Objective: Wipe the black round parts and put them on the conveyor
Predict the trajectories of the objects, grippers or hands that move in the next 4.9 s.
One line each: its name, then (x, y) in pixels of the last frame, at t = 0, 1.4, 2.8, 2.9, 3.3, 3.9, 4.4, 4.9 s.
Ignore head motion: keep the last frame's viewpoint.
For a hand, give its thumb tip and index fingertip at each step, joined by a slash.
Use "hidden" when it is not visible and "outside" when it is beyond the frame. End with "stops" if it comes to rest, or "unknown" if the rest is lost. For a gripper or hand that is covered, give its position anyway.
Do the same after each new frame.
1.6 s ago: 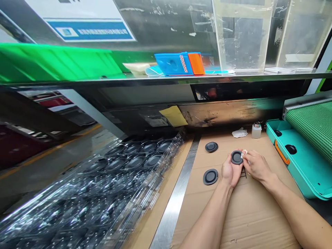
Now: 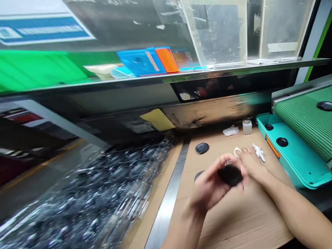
black round part: hidden (220, 160) (231, 171) (231, 171) (222, 163) (225, 166) (223, 163) (225, 165)
cream half-round sponge: (238, 151) (225, 159) stops
white twisted cloth: (259, 152) hidden (230, 159) (230, 159) (235, 148) (222, 158) (219, 165) (226, 158)
right hand: (235, 158)/(236, 154) (240, 148)/(242, 150) (233, 161)/(235, 165) (233, 161)/(234, 165) (238, 150)/(236, 151) (228, 159)/(223, 158) (224, 165)/(219, 166) (230, 160)/(226, 163)

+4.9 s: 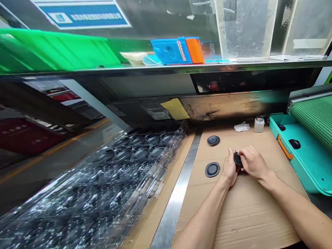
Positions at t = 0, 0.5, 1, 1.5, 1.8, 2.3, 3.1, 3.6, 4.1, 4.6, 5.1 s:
black round part: (238, 160) (232, 155) (231, 152) (233, 154) (231, 152) (236, 152) (240, 169) (213, 168) (210, 169) (206, 171) (203, 172)
black round part: hidden hidden hidden hidden hidden hidden hidden hidden outside (307, 122) (278, 129)
cream half-round sponge: (246, 153) (246, 153) (248, 147) (239, 154) (247, 150) (246, 149) (245, 152) (249, 152) (255, 151) (263, 149) (253, 150)
white twisted cloth: (239, 153) (253, 153) (269, 154) stops
left hand: (232, 147)/(240, 159) (228, 148)/(237, 149) (226, 148)/(231, 144) (230, 149)/(234, 146) (223, 148)/(232, 146) (243, 157)/(230, 140) (240, 162)/(239, 161) (216, 174)/(214, 156) (214, 176)/(216, 164) (313, 118)/(303, 112) (288, 128)/(282, 125)
right hand: (243, 156)/(238, 158) (253, 152)/(249, 153) (246, 154)/(246, 153) (240, 158)/(239, 153) (246, 155)/(247, 154) (246, 155)/(246, 152) (246, 155)/(246, 152) (246, 155)/(247, 153) (246, 155)/(246, 154) (244, 158)/(244, 154) unknown

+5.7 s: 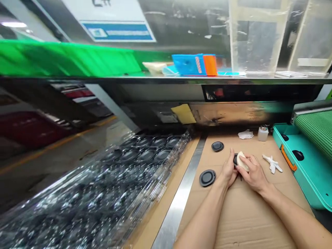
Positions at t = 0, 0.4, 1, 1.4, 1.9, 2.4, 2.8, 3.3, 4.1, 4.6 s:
cream half-round sponge: (242, 160) (237, 156) (239, 160) (244, 151) (241, 162) (241, 163) (243, 156) (245, 153) (246, 152) (251, 165)
left hand: (235, 149)/(244, 155) (233, 151)/(242, 152) (236, 153)/(245, 152) (236, 152)/(244, 152) (236, 152)/(245, 152) (237, 153)/(245, 153) (237, 154)/(246, 154) (238, 154)/(247, 154) (236, 154)/(244, 152) (230, 153)/(235, 149)
right hand: (240, 167)/(238, 158) (236, 161)/(236, 153) (240, 164)/(238, 155) (243, 161)/(241, 152) (243, 161)/(241, 159) (243, 161)/(243, 156) (244, 159)/(246, 151) (245, 158)/(248, 148) (246, 157)/(252, 148) (252, 155)/(252, 159)

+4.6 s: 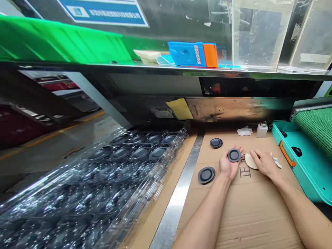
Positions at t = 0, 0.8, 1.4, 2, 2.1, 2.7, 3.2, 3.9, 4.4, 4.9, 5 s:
black round part: (234, 155) (240, 157) (241, 154) (237, 155) (239, 156) (242, 155) (235, 154) (239, 156) (232, 156) (243, 163) (245, 166)
cream half-round sponge: (251, 161) (251, 161) (251, 161) (251, 161) (251, 161) (251, 161) (251, 161) (246, 146) (248, 154) stops
white twisted cloth: (276, 161) (239, 154) (237, 158) (249, 157) (244, 154) (242, 157) (258, 160) (278, 163) (267, 156) (249, 157) hidden
left hand: (229, 149)/(235, 146) (236, 150)/(243, 146) (235, 150)/(241, 147) (230, 149)/(237, 146) (233, 149)/(240, 146) (237, 151)/(245, 149) (230, 150)/(235, 145) (234, 150)/(241, 148) (224, 148)/(236, 151) (238, 149)/(251, 158) (240, 150)/(253, 161)
right hand: (252, 152)/(251, 156) (242, 159)/(238, 159) (238, 162)/(236, 164) (248, 155)/(245, 155) (247, 156)/(244, 155) (240, 164)/(237, 166) (259, 156)/(258, 155) (246, 154)/(246, 149) (266, 155)/(267, 155) (249, 155)/(247, 157) (247, 157)/(245, 159)

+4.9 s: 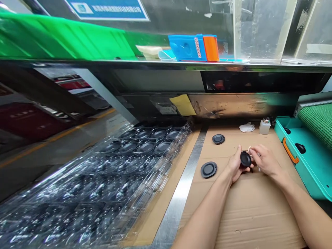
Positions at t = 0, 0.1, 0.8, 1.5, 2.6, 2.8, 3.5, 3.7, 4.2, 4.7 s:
black round part: (245, 159) (247, 161) (248, 164) (248, 167) (243, 158) (245, 160) (248, 165) (247, 165) (240, 155) (238, 155)
white twisted cloth: (251, 153) hidden hidden hidden (256, 154) hidden hidden hidden (267, 150) (265, 149)
left hand: (240, 144)/(253, 154) (242, 145)/(255, 157) (245, 153)/(253, 161) (247, 154)/(253, 164) (240, 152)/(250, 153) (242, 152)/(250, 154) (246, 152)/(251, 161) (245, 154)/(251, 162) (238, 152)/(247, 152) (234, 149)/(245, 149)
right hand: (252, 151)/(249, 153) (249, 153)/(247, 155) (251, 156)/(248, 158) (251, 158)/(251, 161) (252, 152)/(249, 154) (250, 154)/(248, 157) (249, 156)/(247, 159) (250, 156)/(249, 160) (262, 147)/(259, 148) (254, 154)/(253, 151)

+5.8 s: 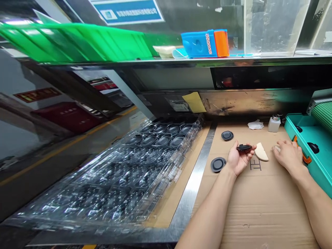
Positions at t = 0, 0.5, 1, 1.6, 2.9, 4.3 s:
black round part: (244, 148) (246, 147) (247, 145) (250, 144) (245, 154) (228, 135)
left hand: (237, 141)/(248, 144) (238, 138)/(250, 141) (257, 148)/(244, 134) (259, 151)/(243, 135) (248, 160)/(245, 143) (231, 141)/(229, 127)
right hand: (275, 147)/(278, 145) (273, 147)/(272, 144) (261, 153)/(261, 151) stops

